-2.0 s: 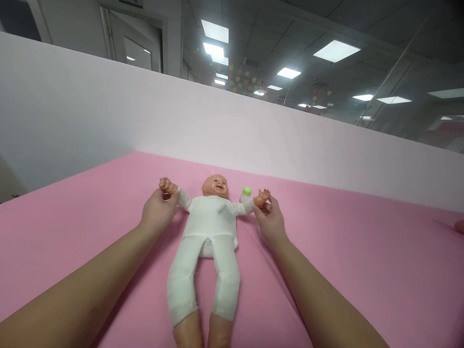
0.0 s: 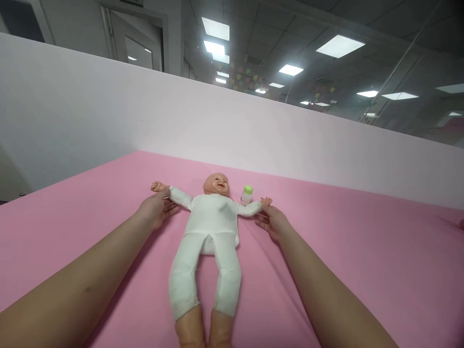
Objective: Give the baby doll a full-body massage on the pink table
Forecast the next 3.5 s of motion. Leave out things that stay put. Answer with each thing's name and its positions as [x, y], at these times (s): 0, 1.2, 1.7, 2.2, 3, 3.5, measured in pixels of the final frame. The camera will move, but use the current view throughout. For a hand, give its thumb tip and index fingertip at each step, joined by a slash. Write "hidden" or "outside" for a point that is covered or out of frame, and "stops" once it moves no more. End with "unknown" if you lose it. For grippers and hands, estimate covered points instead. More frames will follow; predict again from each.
left hand: [174, 188]/[174, 191] [195, 200]/[196, 195] [159, 192]/[151, 190] [163, 190]/[161, 183] unknown
right hand: [262, 203]/[260, 203] [241, 217]/[238, 208] [260, 208]/[263, 201] [259, 205]/[264, 200] [254, 205]/[259, 198] [249, 203]/[252, 194]

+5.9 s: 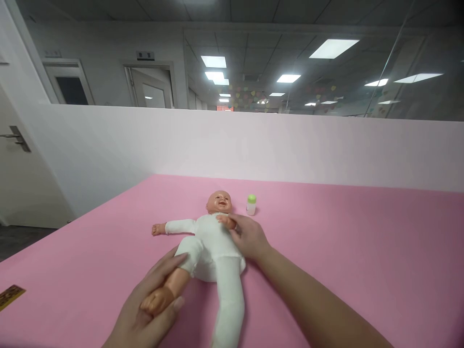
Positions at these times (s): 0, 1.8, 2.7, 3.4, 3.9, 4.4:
left hand: [179, 289]/[184, 254] [180, 311]/[183, 273] [176, 308]/[183, 271] unknown
right hand: [233, 228]/[227, 218] [236, 228]/[230, 213] [240, 222]/[238, 211] unknown

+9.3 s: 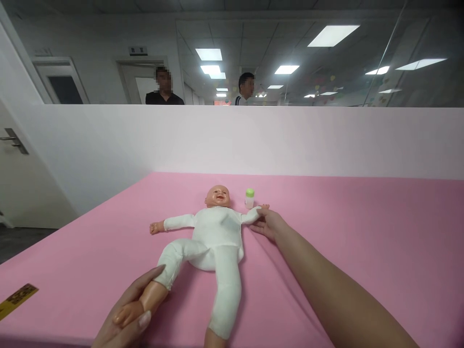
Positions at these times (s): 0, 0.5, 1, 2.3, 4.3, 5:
left hand: [151, 302]/[162, 268] [170, 299]/[173, 264] [205, 241]/[204, 220] [166, 263]/[173, 238] [202, 206]/[199, 201] [206, 216]/[209, 203]
right hand: [256, 211]/[256, 209] [241, 215]/[242, 198] [229, 231]/[218, 222] [263, 213]/[277, 201] [209, 324]/[210, 285] [218, 268]/[217, 249]

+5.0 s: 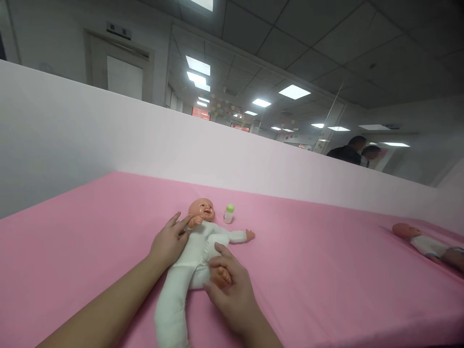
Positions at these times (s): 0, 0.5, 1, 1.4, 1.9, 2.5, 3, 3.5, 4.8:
left hand: [188, 230]/[191, 216] [163, 224]/[157, 219] [177, 224]/[176, 209] [193, 233]/[202, 222] [184, 230]/[194, 216] [167, 224]/[162, 223] [180, 222]/[180, 213] [191, 235]/[201, 224] unknown

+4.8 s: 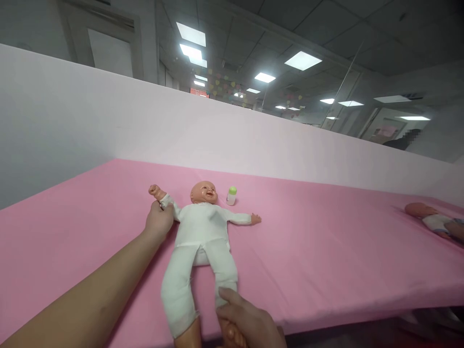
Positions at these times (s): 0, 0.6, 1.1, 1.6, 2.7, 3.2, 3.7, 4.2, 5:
right hand: outside/[214, 316] [219, 263]/[213, 246] [215, 255]/[212, 238] outside/[213, 312] [212, 246]/[210, 230] [213, 256]/[210, 237] [218, 346]/[214, 314] [214, 343]/[210, 307] [214, 254]/[211, 232]

